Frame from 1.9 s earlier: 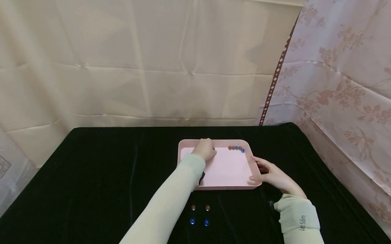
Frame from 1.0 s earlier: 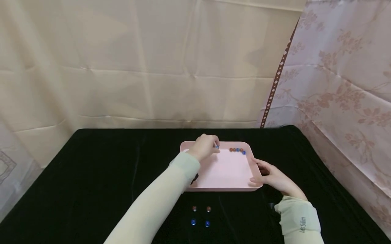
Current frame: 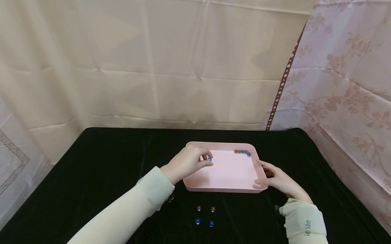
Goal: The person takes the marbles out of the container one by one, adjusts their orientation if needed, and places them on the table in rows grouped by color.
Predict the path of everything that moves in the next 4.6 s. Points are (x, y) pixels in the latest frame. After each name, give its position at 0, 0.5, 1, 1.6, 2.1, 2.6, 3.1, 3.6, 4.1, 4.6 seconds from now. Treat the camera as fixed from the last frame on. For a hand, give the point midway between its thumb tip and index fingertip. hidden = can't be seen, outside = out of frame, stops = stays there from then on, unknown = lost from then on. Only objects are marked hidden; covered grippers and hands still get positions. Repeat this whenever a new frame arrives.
blue glass marble: (210, 159) (199, 174) (191, 190) (184, 208) (181, 211) (181, 215) (180, 218) stops
left hand: (214, 163) (203, 177) (194, 192) (187, 211) (185, 213) (185, 216) (184, 220) (182, 220) (184, 219) (191, 204)

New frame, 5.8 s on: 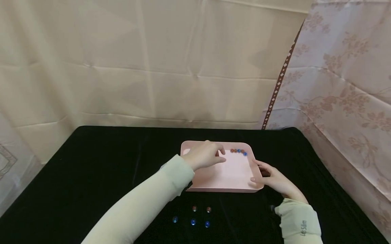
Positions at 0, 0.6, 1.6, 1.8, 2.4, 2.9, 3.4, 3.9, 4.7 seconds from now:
red glass marble: (232, 150) (232, 150) (232, 150) (232, 150) hidden hidden hidden hidden (208, 170)
left hand: (226, 158) (232, 149) (234, 153) (234, 153) (234, 158) (228, 165) (223, 174) (217, 172) (210, 174)

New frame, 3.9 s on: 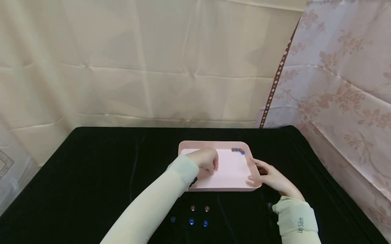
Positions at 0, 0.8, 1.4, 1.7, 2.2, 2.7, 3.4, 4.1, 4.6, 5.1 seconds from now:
red glass marble: hidden (205, 170) (195, 178) (192, 181) (181, 189) (174, 199) (174, 202) (174, 204) stops
left hand: (214, 172) (208, 173) (199, 181) (196, 185) (186, 194) (179, 202) (177, 206) stops

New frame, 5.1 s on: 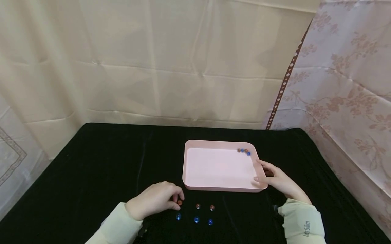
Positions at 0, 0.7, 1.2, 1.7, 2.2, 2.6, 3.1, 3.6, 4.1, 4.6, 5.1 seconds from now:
left hand: (183, 206) (191, 192) (205, 182) (224, 165) (231, 150) (239, 149) (242, 152) (241, 155) (237, 153) (232, 155) (227, 158)

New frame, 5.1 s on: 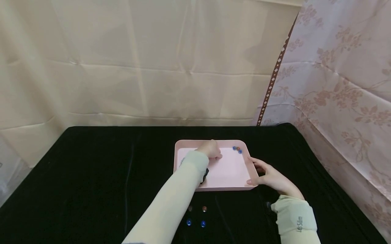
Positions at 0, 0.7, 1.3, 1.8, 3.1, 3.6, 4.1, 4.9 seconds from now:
amber glass marble: hidden hidden hidden (211, 155) (188, 178) (180, 186) (171, 194) (160, 202)
left hand: (219, 157) (221, 161) (220, 154) (214, 158) (191, 181) (184, 188) (174, 195) (165, 204)

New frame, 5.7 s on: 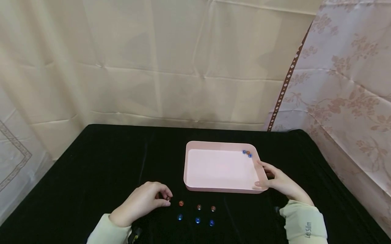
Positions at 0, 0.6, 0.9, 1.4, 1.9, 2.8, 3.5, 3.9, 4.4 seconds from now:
left hand: (172, 201) (170, 202) (170, 202) (170, 202) (171, 196) (187, 179) (208, 171) (220, 169) (227, 161)

